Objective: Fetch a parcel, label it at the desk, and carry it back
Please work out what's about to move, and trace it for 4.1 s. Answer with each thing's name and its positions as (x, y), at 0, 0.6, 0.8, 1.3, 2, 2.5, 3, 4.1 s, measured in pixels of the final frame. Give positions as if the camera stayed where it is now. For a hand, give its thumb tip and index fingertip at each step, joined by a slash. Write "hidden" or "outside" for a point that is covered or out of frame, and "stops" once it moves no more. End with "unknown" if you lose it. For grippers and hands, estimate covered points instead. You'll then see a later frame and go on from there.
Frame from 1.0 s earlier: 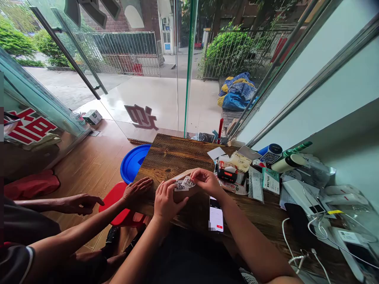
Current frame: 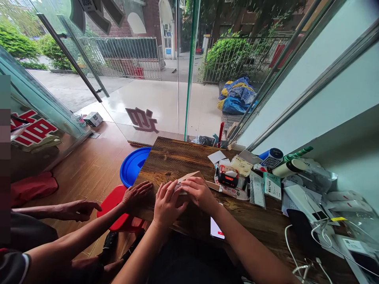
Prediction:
brown cardboard parcel: (181, 185) (187, 190) stops
small white numbered label: (180, 187) (185, 193) (186, 196) (185, 193) stops
right hand: (188, 189)/(181, 185) (230, 210)/(229, 203) (216, 216)/(216, 206) (215, 215)/(218, 205) (220, 230)/(222, 219) (219, 224)/(222, 219) (218, 222)/(222, 219) (219, 224)/(222, 213)

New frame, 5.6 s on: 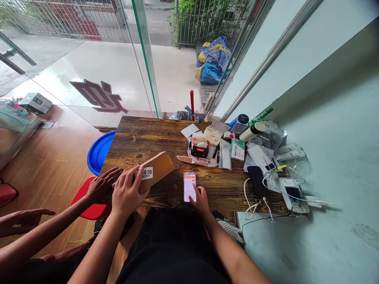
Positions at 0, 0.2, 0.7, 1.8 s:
brown cardboard parcel: (151, 170) (151, 170) (151, 170) (151, 189)
smartphone: (189, 187) (189, 187) (189, 186) (202, 190)
left hand: (146, 182)/(144, 166) (146, 182)/(143, 166) (146, 182)/(143, 165) (144, 213)/(152, 208)
right hand: (190, 196)/(193, 184) (190, 194)/(196, 182) (181, 185)/(186, 174) (194, 197)/(203, 190)

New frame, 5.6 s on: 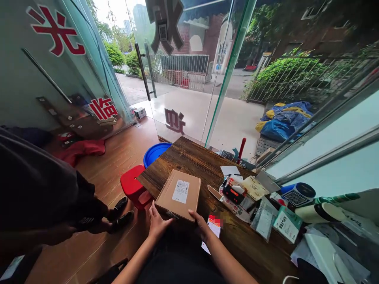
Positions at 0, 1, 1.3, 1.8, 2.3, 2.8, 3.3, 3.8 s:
brown cardboard parcel: (178, 195) (134, 203) (101, 199) (72, 194) (53, 189) (13, 183) outside outside
left hand: (172, 217)/(155, 200) (123, 237)/(98, 239) (94, 229)/(65, 238) (76, 221)/(15, 242) (59, 212)/outside (32, 203)/outside outside outside
right hand: (190, 209)/(183, 211) (156, 213)/(153, 206) (122, 206)/(125, 199) unknown

